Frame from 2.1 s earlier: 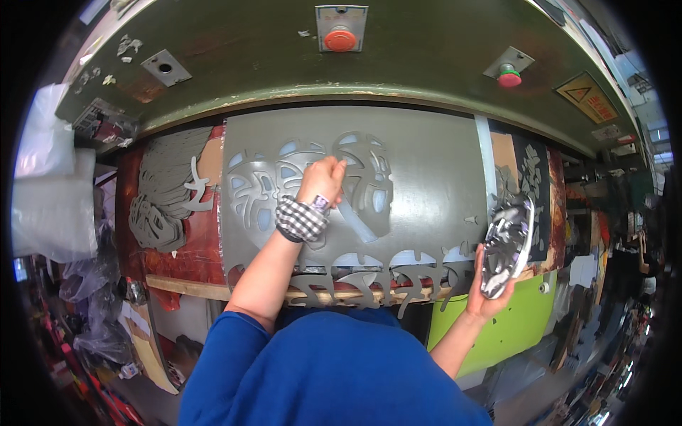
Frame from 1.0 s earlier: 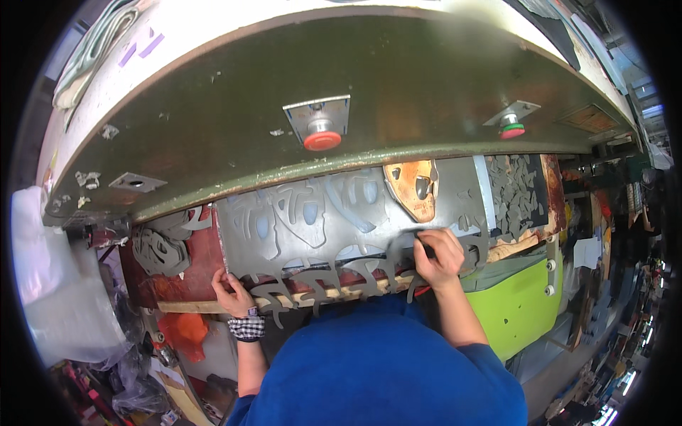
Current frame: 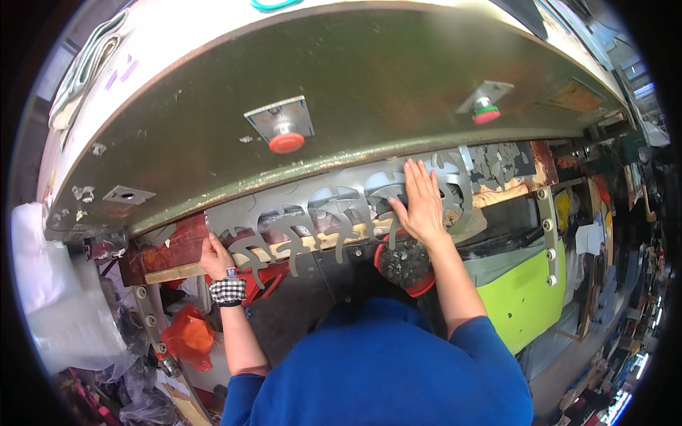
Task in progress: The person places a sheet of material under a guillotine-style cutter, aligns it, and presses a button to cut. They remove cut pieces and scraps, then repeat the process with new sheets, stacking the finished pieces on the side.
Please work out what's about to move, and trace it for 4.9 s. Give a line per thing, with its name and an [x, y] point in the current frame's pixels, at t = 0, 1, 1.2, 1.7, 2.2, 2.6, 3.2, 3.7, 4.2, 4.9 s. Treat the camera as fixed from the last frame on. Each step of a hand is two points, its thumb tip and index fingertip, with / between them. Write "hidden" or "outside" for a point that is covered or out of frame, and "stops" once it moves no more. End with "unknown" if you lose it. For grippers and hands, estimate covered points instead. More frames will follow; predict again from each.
orange-backed shoe cutting die: hidden [375, 139] [377, 145] [402, 142] [461, 150] [526, 179] [428, 163] stops
large gray material sheet: [336, 204] [329, 178] [325, 171] [325, 171] [325, 171] [325, 171] [325, 171] [328, 204] [325, 214] [352, 222]
red wooden sliding press table: [336, 220] [329, 194] [332, 188] [332, 188] [332, 188] [332, 188] [332, 188] [334, 221] [332, 231] [345, 226]
bunch of gray perforated shoe pieces: [330, 163] [330, 163] [330, 163] [330, 163] [330, 163] [320, 178] [327, 194] stops
left hand: [209, 229]/[215, 240] [213, 266]/[217, 268] [213, 243]/[205, 237] [381, 123]/[385, 140] [286, 153]/[295, 160] [289, 168]/[280, 159] [267, 196]/[249, 179] [217, 273]/[208, 269] [204, 247]/[198, 247] [215, 279]/[225, 282]
right hand: [399, 194]/[412, 165] [380, 191]/[397, 152] [380, 188]/[399, 150] [433, 166]/[426, 148] [488, 180]/[478, 160] [538, 203]/[526, 183] [432, 199]/[449, 166] [463, 159]/[478, 145] [461, 112]/[520, 105] [475, 231]/[476, 232]

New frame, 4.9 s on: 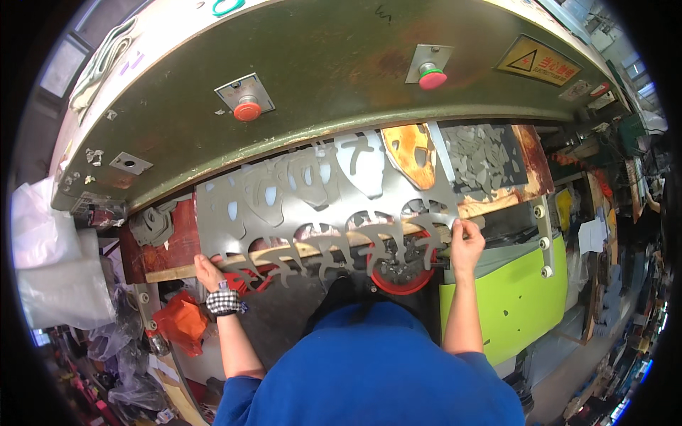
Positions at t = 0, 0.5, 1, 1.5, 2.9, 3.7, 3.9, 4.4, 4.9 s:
orange-backed shoe cutting die: [409, 155] [414, 151] [460, 161] [496, 184] [507, 185] stops
large gray material sheet: [323, 197] [317, 150] [317, 150] [323, 135] [308, 146] [305, 138] [307, 147] [292, 154] [296, 155]
red wooden sliding press table: [330, 213] [325, 186] stops
bunch of gray perforated shoe pieces: [309, 179] [309, 179] [309, 179] [309, 179] [305, 175] [306, 146] [256, 80] [185, 76] [274, 204]
left hand: [197, 248]/[207, 254] [235, 182]/[228, 171] [419, 154]/[412, 154] [407, 202]/[418, 177] [306, 216]/[323, 181] [290, 137]/[302, 126] [190, 52]/[213, 40] [151, 46]/[174, 37] [279, 261]/[292, 229]
right hand: [455, 210]/[457, 212] [410, 181]/[432, 141] [471, 167]/[472, 155] [479, 200]/[498, 185] [357, 215]/[361, 191] [352, 208]/[357, 177] [357, 222]/[364, 200] [328, 231]/[333, 217] [313, 233]/[317, 239]

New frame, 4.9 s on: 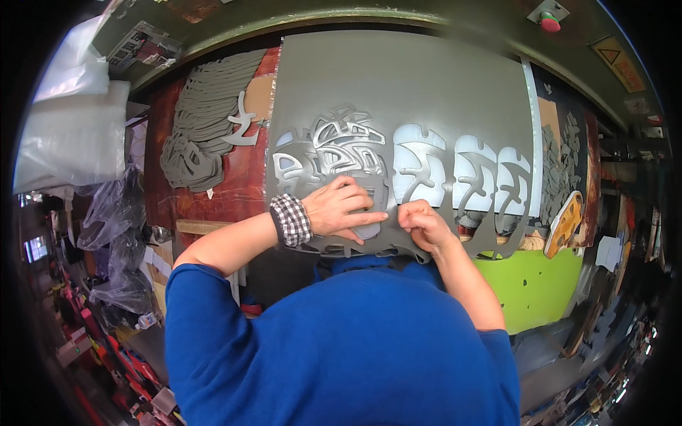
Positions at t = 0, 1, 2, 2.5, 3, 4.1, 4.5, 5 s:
orange-backed shoe cutting die: [564, 224] [564, 224] [564, 224] [564, 224] [564, 224] [560, 208] [572, 196] [556, 190]
large gray material sheet: [400, 133] [386, 139] [392, 136] [383, 140] [384, 141] [430, 109] [411, 109] [412, 114]
bunch of gray perforated shoe pieces: [350, 170] [249, 29] [148, 82] [135, 131] [197, 162] [192, 166] stops
left hand: [355, 241]/[381, 213] [227, 50]/[245, 38] [46, 119]/[73, 86] [73, 147]/[90, 130] [236, 174]/[227, 153] [286, 123]/[278, 98] [271, 109]/[264, 90] [275, 127]/[265, 105]
right hand: [402, 223]/[404, 230] [355, 238]/[357, 230] [350, 225]/[358, 226] [390, 249]/[384, 235] [462, 222]/[457, 215] [527, 219]/[554, 216] [545, 210]/[566, 203] [559, 216]/[549, 189]

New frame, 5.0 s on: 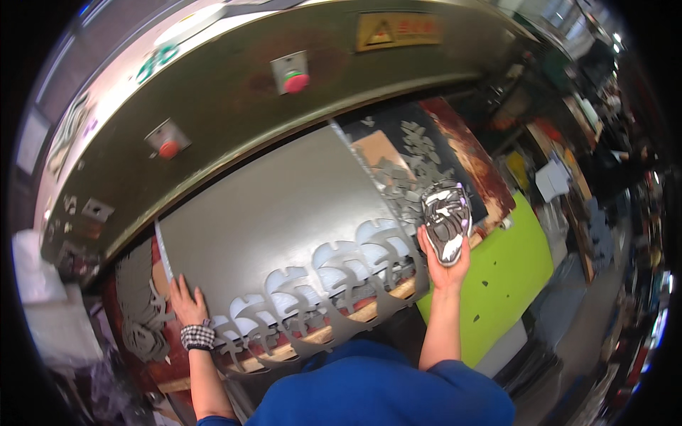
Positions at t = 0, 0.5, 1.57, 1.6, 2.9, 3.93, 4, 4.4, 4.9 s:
orange-backed shoe cutting die: [447, 222] [205, 270] hidden hidden [205, 287] [236, 278] [234, 277] [243, 293] [243, 293]
large gray material sheet: [288, 236] [274, 253] [305, 312] [304, 313] [270, 272] [286, 277] [285, 278] [298, 287] [307, 300]
red wooden sliding press table: [300, 250] [300, 250] [314, 311] [313, 312] [242, 309] [242, 309] [242, 309] [278, 315] [301, 319]
left hand: [195, 292]/[179, 277] [213, 295]/[197, 280] [223, 348]/[229, 356] [222, 347]/[228, 355] [221, 308]/[213, 304] [216, 297]/[213, 300] [214, 298]/[212, 301] [211, 315]/[207, 312] [208, 334]/[214, 344]
right hand: [466, 238]/[446, 220] [263, 290]/[260, 251] [417, 188]/[465, 172] [416, 195]/[465, 176] [254, 305]/[253, 244] [291, 305]/[288, 259] [285, 304]/[274, 262] [311, 264]/[331, 214] [409, 193]/[470, 175]

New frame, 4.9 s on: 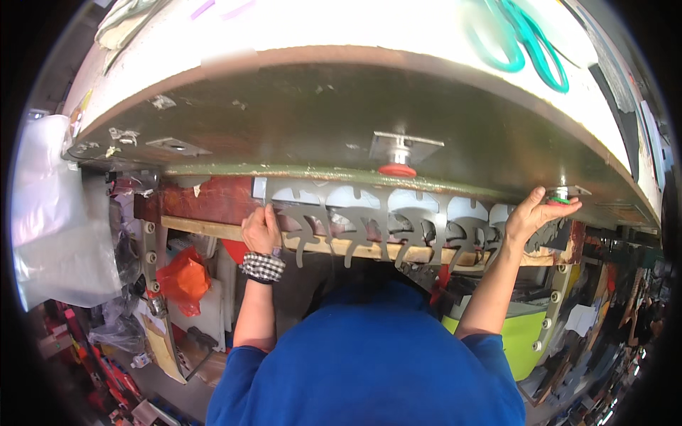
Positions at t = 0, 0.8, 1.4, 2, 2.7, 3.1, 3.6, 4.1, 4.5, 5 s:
orange-backed shoe cutting die: [363, 177] [363, 177] [380, 160] [494, 199] [439, 177] [405, 175] [418, 206] [418, 206] [418, 206] [412, 170]
large gray material sheet: [389, 218] [385, 197] [391, 173] [391, 173] [391, 173] [383, 199] [384, 222] [380, 230] [392, 230] [410, 183]
red wooden sliding press table: [378, 232] [372, 212] [377, 186] [377, 186] [377, 186] [372, 211] [372, 231] [369, 233] [381, 231] [395, 197]
bunch of gray perforated shoe pieces: [312, 174] [312, 174] [312, 174] [350, 175] stops
left hand: [269, 201]/[267, 215] [266, 232]/[269, 237] [374, 157]/[373, 164] [332, 163]/[324, 170] [340, 154]/[344, 148] [275, 237]/[264, 226] [274, 224]/[265, 213] [267, 212]/[261, 202] [266, 212]/[265, 206] [269, 196]/[265, 184]
right hand: [537, 186]/[574, 206] [452, 198]/[470, 185] [398, 205]/[425, 167] [494, 239]/[504, 210] [426, 227]/[444, 196] [394, 208]/[415, 178] [537, 195]/[574, 210] [476, 230]/[516, 227] [424, 258]/[433, 245] [397, 206]/[428, 177]

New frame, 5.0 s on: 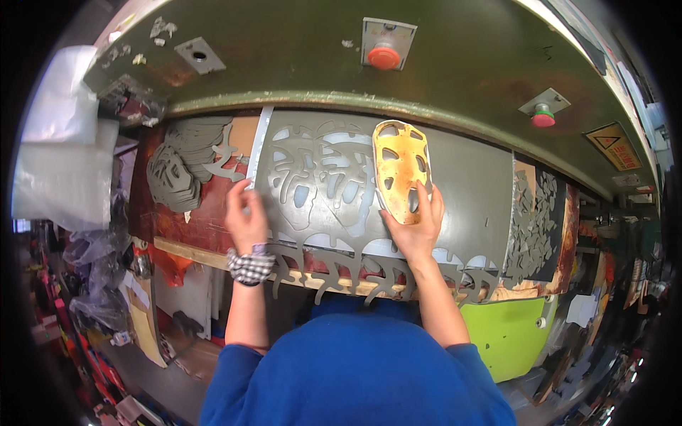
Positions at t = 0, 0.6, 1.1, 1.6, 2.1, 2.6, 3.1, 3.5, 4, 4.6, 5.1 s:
orange-backed shoe cutting die: [402, 170] [448, 161] [547, 259] [531, 272] [514, 229] [437, 181] [446, 207] [446, 207] [446, 207] [452, 197] [448, 190]
large gray material sheet: [384, 197] [384, 197] [384, 197] [384, 197] [384, 197] [384, 200] [364, 224] [366, 226] [371, 220] [380, 190] [380, 190]
red wooden sliding press table: [368, 211] [368, 211] [368, 211] [368, 211] [368, 211] [373, 213] [360, 237] [362, 237] [356, 230] [363, 206] [363, 206]
bunch of gray perforated shoe pieces: [336, 181] [336, 181] [342, 162] [178, 15] [312, 189] [312, 197] stops
left hand: [251, 193]/[246, 180] [398, 152]/[389, 161] [349, 121]/[349, 134] [165, 20]/[183, 20] [287, 180]/[278, 187] [237, 223]/[226, 212] [248, 213]/[241, 206] [241, 201]/[231, 194] [251, 225]/[254, 228] [286, 166]/[271, 158] [288, 157]/[279, 139]
right hand: [385, 211]/[420, 181] [455, 193]/[457, 175] [549, 283]/[540, 261] [536, 298]/[523, 272] [497, 273]/[515, 255] [417, 228]/[440, 199] [532, 179]/[576, 198] [511, 217]/[548, 227] [499, 256]/[504, 252] [438, 241]/[469, 204] [428, 228]/[460, 205]

